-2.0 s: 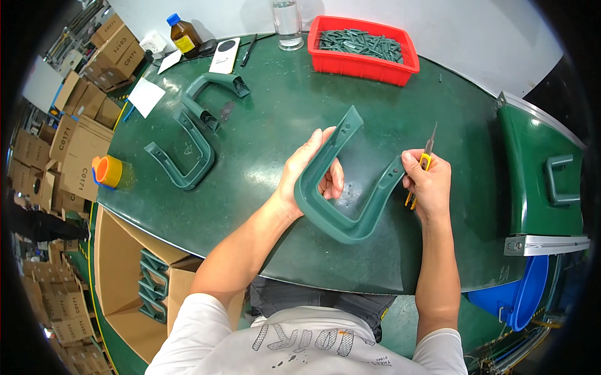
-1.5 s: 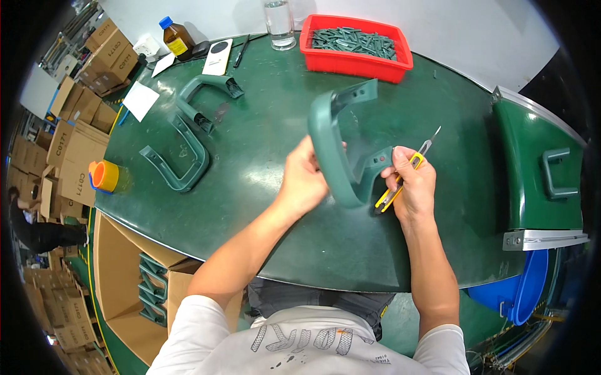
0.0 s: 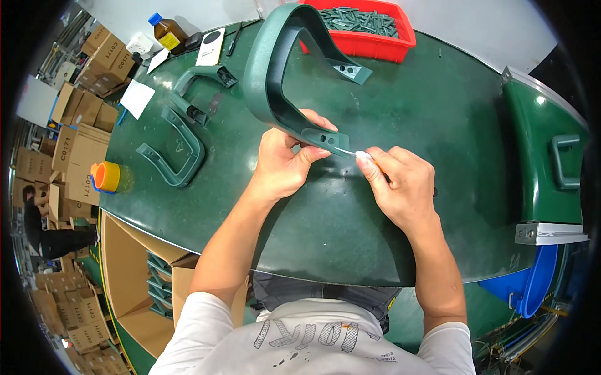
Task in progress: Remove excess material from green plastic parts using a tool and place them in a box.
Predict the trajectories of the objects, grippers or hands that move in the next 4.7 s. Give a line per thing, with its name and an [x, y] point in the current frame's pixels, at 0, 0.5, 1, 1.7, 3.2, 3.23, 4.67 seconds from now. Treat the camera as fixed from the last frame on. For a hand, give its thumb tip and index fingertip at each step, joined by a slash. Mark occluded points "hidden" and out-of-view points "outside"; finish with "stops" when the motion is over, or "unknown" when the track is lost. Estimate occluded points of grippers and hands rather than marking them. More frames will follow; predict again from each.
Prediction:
green U-shaped plastic handle: [268, 58] [278, 60] [247, 63] [349, 246] [325, 244] [308, 253] [278, 237]
yellow utility knife: [376, 162] [376, 160] [384, 148] [398, 161] [398, 177] [396, 179] [382, 209]
left hand: [332, 148]/[325, 125] [334, 153]/[326, 129] [337, 157]/[322, 128] [346, 160]/[350, 138] [329, 163]/[334, 131] [325, 158]/[334, 126] [313, 140]/[327, 121]
right hand: [363, 162]/[371, 157] [365, 159]/[374, 158] [376, 151]/[377, 152] [373, 152]/[375, 141] [392, 137]/[378, 158] [394, 137]/[376, 161] [365, 174]/[359, 205]

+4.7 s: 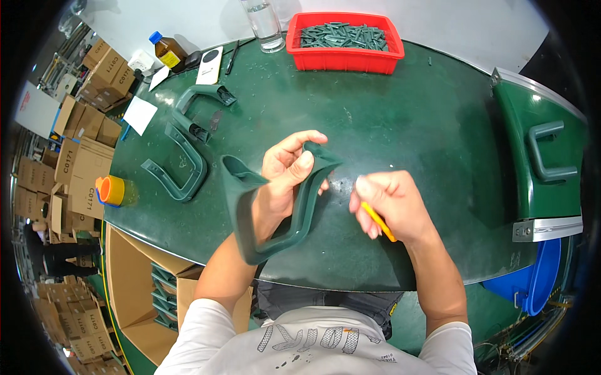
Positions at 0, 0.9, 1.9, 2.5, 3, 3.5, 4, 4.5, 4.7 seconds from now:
green U-shaped plastic handle: [278, 246] [318, 139] [323, 131] [332, 131] [218, 142] [199, 173] [202, 174] [205, 179] [207, 177]
yellow utility knife: [375, 217] [391, 194] [386, 199] [385, 196] [385, 181] [380, 186] [378, 185] [381, 176] [380, 171]
left hand: [308, 154]/[321, 136] [309, 137]/[313, 157] [324, 142]/[356, 172] [326, 144]/[356, 171] [327, 173]/[328, 149] [325, 172]/[312, 138] [328, 174]/[316, 141] [332, 181]/[321, 149] [333, 188]/[324, 154]
right hand: [357, 184]/[353, 213] [379, 160]/[372, 170] [378, 166]/[368, 173] [371, 170]/[362, 177] [358, 168]/[360, 154] [356, 172]/[358, 170] [354, 174]/[358, 172] [363, 164]/[366, 165] [369, 157]/[371, 160]

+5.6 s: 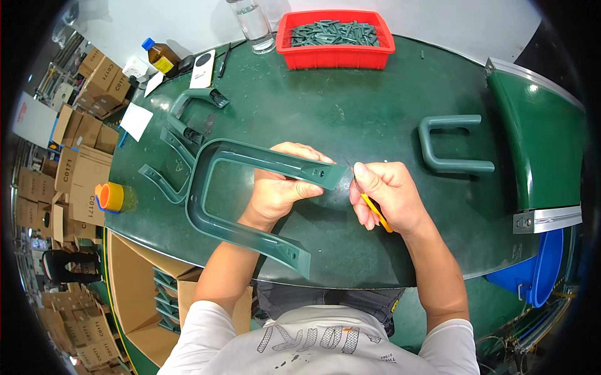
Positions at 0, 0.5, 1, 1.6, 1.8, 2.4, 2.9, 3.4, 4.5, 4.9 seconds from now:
green U-shaped plastic handle: [200, 182] [200, 181] [201, 182] [212, 164] [216, 164] [325, 85] [328, 105] [151, 100] [187, 317] [213, 340]
yellow utility knife: [371, 205] [372, 206] [373, 208] [374, 211] [382, 189] [387, 181] [381, 186] [404, 167] [405, 167] [399, 172]
left hand: [323, 194]/[314, 159] [324, 196]/[318, 160] [325, 195]/[319, 161] [322, 172]/[312, 144] [325, 174]/[316, 147] [309, 150]/[298, 142] [306, 144]/[291, 141] [212, 179]/[205, 178] [170, 337]/[171, 336] [189, 326]/[190, 323]

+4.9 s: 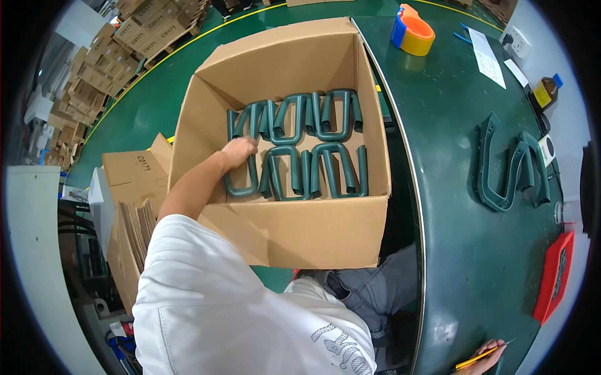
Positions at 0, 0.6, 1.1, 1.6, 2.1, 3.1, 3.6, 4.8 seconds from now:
yellow utility knife: [479, 356] [471, 360] [484, 369] [501, 369] [495, 349] [494, 335] [497, 334] [520, 335]
green U-shaped plastic handle: hidden hidden [495, 365] hidden [506, 343] [501, 338] [498, 342] [489, 331]
left hand: [247, 154]/[252, 153] [262, 161]/[255, 161] [243, 131]/[244, 129] [466, 195]/[471, 185] [530, 290]/[529, 282] [521, 286]/[520, 281] [518, 301]/[517, 296] [518, 269]/[518, 264]
right hand: [507, 345]/[494, 345] [499, 345]/[496, 339] [485, 361]/[488, 365] [516, 355]/[520, 350] [506, 334]/[510, 327] [499, 322]/[502, 325] [503, 319]/[499, 324] [529, 325]/[532, 323]

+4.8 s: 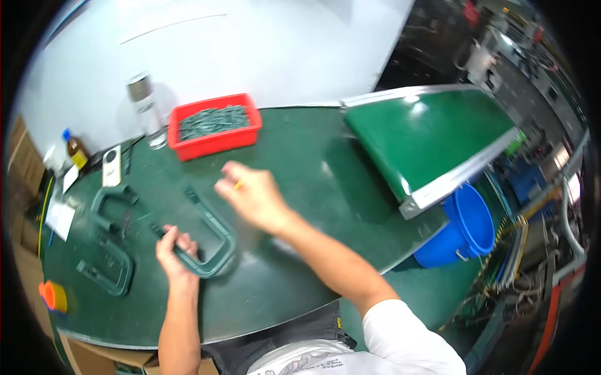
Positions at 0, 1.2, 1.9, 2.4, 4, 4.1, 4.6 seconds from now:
yellow utility knife: [239, 186] [252, 223] [250, 226] [247, 232] [239, 229] [243, 230] [226, 247]
green U-shaped plastic handle: [221, 260] [172, 292] [122, 224] [122, 208] [131, 209] [131, 212] [126, 205]
left hand: [173, 227]/[170, 226] [196, 224]/[208, 218] [216, 250]/[198, 232] [200, 250]/[186, 227] [211, 268]/[197, 240] [218, 275]/[202, 245] [195, 256]/[184, 232]
right hand: [220, 185]/[227, 169] [232, 224]/[232, 208] [230, 225]/[226, 230] [228, 233]/[230, 232] [228, 229]/[231, 228] [228, 226]/[231, 225] [224, 242]/[235, 260]

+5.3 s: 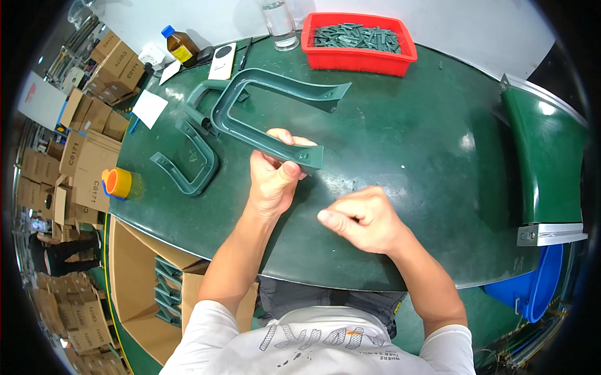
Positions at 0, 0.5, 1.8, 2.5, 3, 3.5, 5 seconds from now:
yellow utility knife: [352, 179] [356, 176] [399, 181] [384, 190] [384, 191] [357, 171] [370, 210]
green U-shaped plastic handle: [228, 97] [238, 99] [259, 190] [227, 218] [225, 212] [195, 174] [199, 175]
left hand: [295, 167]/[292, 139] [307, 166]/[300, 144] [329, 191]/[332, 148] [343, 193]/[336, 163] [342, 192]/[336, 163] [318, 173]/[312, 141] [319, 189]/[318, 153]
right hand: [321, 217]/[342, 223] [346, 181]/[353, 167] [385, 147]/[381, 160] [360, 169]/[353, 180] [361, 160]/[358, 177] [357, 170]/[356, 171] [366, 160]/[352, 187]

